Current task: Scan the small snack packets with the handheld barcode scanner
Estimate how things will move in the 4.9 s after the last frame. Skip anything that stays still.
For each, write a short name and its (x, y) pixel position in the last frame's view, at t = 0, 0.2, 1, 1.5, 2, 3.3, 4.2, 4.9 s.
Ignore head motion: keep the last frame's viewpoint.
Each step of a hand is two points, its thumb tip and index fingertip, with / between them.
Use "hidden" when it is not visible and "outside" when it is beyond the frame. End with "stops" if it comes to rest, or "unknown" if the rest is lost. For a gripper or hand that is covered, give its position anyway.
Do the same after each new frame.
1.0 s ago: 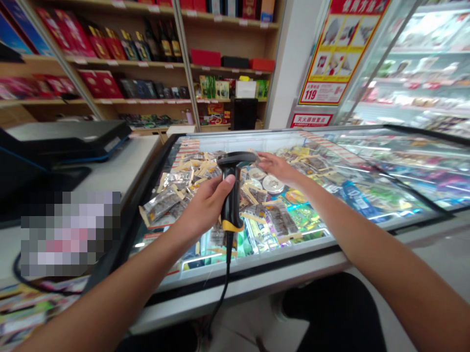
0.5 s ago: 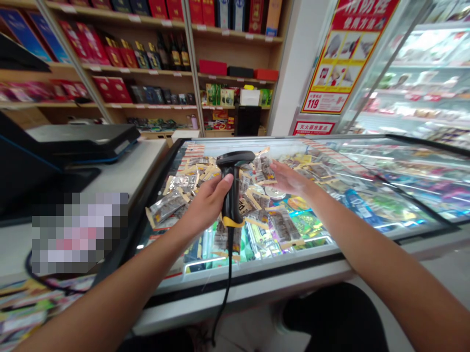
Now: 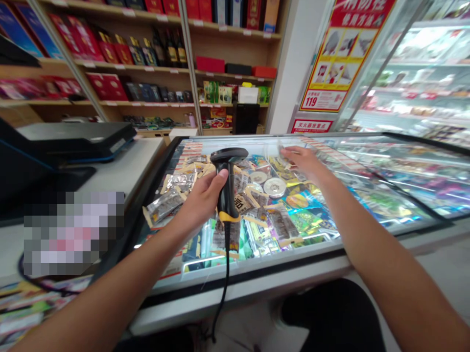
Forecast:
black and yellow barcode scanner: (227, 182) (229, 183) (232, 190) (234, 193) (234, 191) (241, 202) stops
small clear and tan snack packet: (283, 153) (298, 163) hidden hidden hidden hidden hidden hidden
small clear and tan snack packet: hidden hidden (259, 179) (263, 177) (295, 148) hidden hidden hidden
small clear and tan snack packet: (283, 225) (283, 225) (283, 225) (283, 225) (283, 225) (279, 186) (278, 167) (286, 167)
left hand: (231, 167)/(234, 187) (231, 169)/(233, 188) (241, 178)/(236, 193) (243, 181)/(236, 198) (244, 179)/(237, 195) (255, 191)/(246, 207) (258, 192)/(247, 210) (259, 192)/(248, 209)
right hand: (279, 155)/(280, 155) (294, 168)/(303, 167) (262, 182)/(264, 175) (262, 174)/(260, 164) (298, 146)/(302, 147) (266, 180)/(268, 172) (276, 174)/(279, 166) (281, 177)/(289, 165)

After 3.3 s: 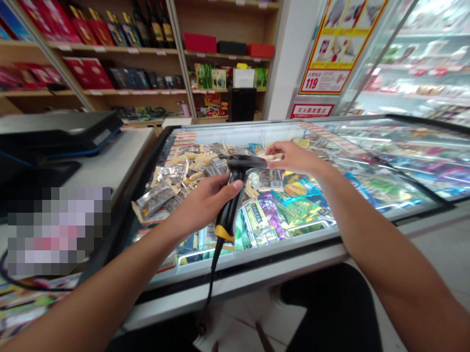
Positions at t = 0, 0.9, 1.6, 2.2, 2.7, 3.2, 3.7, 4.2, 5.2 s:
black and yellow barcode scanner: (233, 194) (236, 197) (235, 195) (224, 181) (219, 177) (213, 172) (224, 184) stops
small clear and tan snack packet: (275, 174) (274, 154) (283, 154) hidden hidden hidden hidden hidden hidden
small clear and tan snack packet: hidden hidden hidden (246, 186) (238, 194) (264, 149) (266, 147) (293, 128) hidden
small clear and tan snack packet: hidden hidden hidden hidden hidden (240, 175) (240, 175) (240, 175) (250, 162)
left hand: (247, 181)/(239, 199) (251, 182)/(241, 201) (251, 182)/(242, 200) (234, 166)/(231, 187) (225, 161)/(226, 183) (219, 153)/(222, 177) (229, 164)/(233, 192) (226, 163)/(230, 187) (228, 163)/(230, 187)
right hand: (262, 168)/(264, 160) (273, 163)/(276, 153) (278, 165)/(286, 152) (254, 171)/(254, 168) (247, 206)/(235, 187) (266, 156)/(251, 162) (270, 149)/(259, 156) (287, 136)/(295, 138) unknown

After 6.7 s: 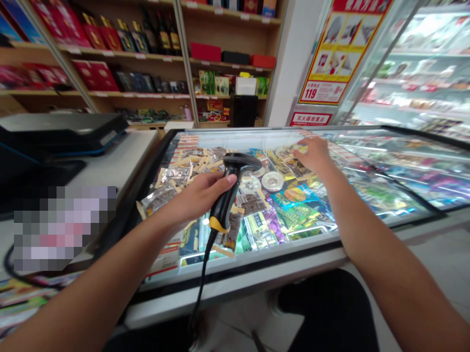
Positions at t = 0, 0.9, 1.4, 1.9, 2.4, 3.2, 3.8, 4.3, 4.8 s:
black and yellow barcode scanner: (228, 190) (231, 191) (241, 196) (237, 191) (234, 190) (230, 186) (238, 200) (234, 194) (234, 194)
small clear and tan snack packet: (253, 203) (268, 171) (265, 156) (313, 141) hidden hidden hidden hidden hidden
small clear and tan snack packet: hidden hidden hidden hidden hidden (263, 172) (267, 156) (340, 123) (318, 145)
left hand: (241, 176)/(231, 196) (243, 176)/(238, 195) (253, 181)/(246, 203) (246, 175)/(243, 196) (243, 174)/(240, 194) (241, 169)/(238, 190) (255, 187)/(245, 204) (247, 180)/(241, 196) (248, 180)/(242, 196)
right hand: (289, 152)/(292, 149) (260, 164)/(262, 160) (261, 160)/(265, 158) (302, 142)/(318, 144) unknown

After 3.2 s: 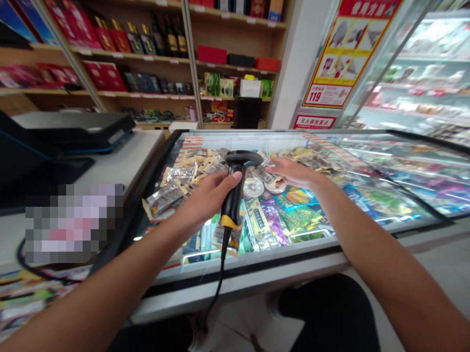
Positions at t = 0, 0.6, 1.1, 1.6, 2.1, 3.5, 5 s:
black and yellow barcode scanner: (235, 186) (243, 199) (239, 194) (239, 194) (229, 179) (238, 193) (237, 191)
small clear and tan snack packet: (267, 173) (271, 157) (346, 126) (322, 148) hidden hidden hidden
small clear and tan snack packet: hidden hidden hidden hidden (248, 169) (267, 154) hidden
left hand: (247, 170)/(243, 191) (260, 187)/(249, 204) (253, 180)/(246, 196) (253, 181)/(247, 196) (239, 164)/(235, 184) (252, 180)/(250, 194) (255, 178)/(244, 195)
right hand: (263, 172)/(263, 168) (266, 167)/(270, 161) (326, 135)/(329, 133) (313, 150)/(323, 152) (245, 173)/(249, 166) (268, 169)/(268, 161) (275, 182)/(272, 175)

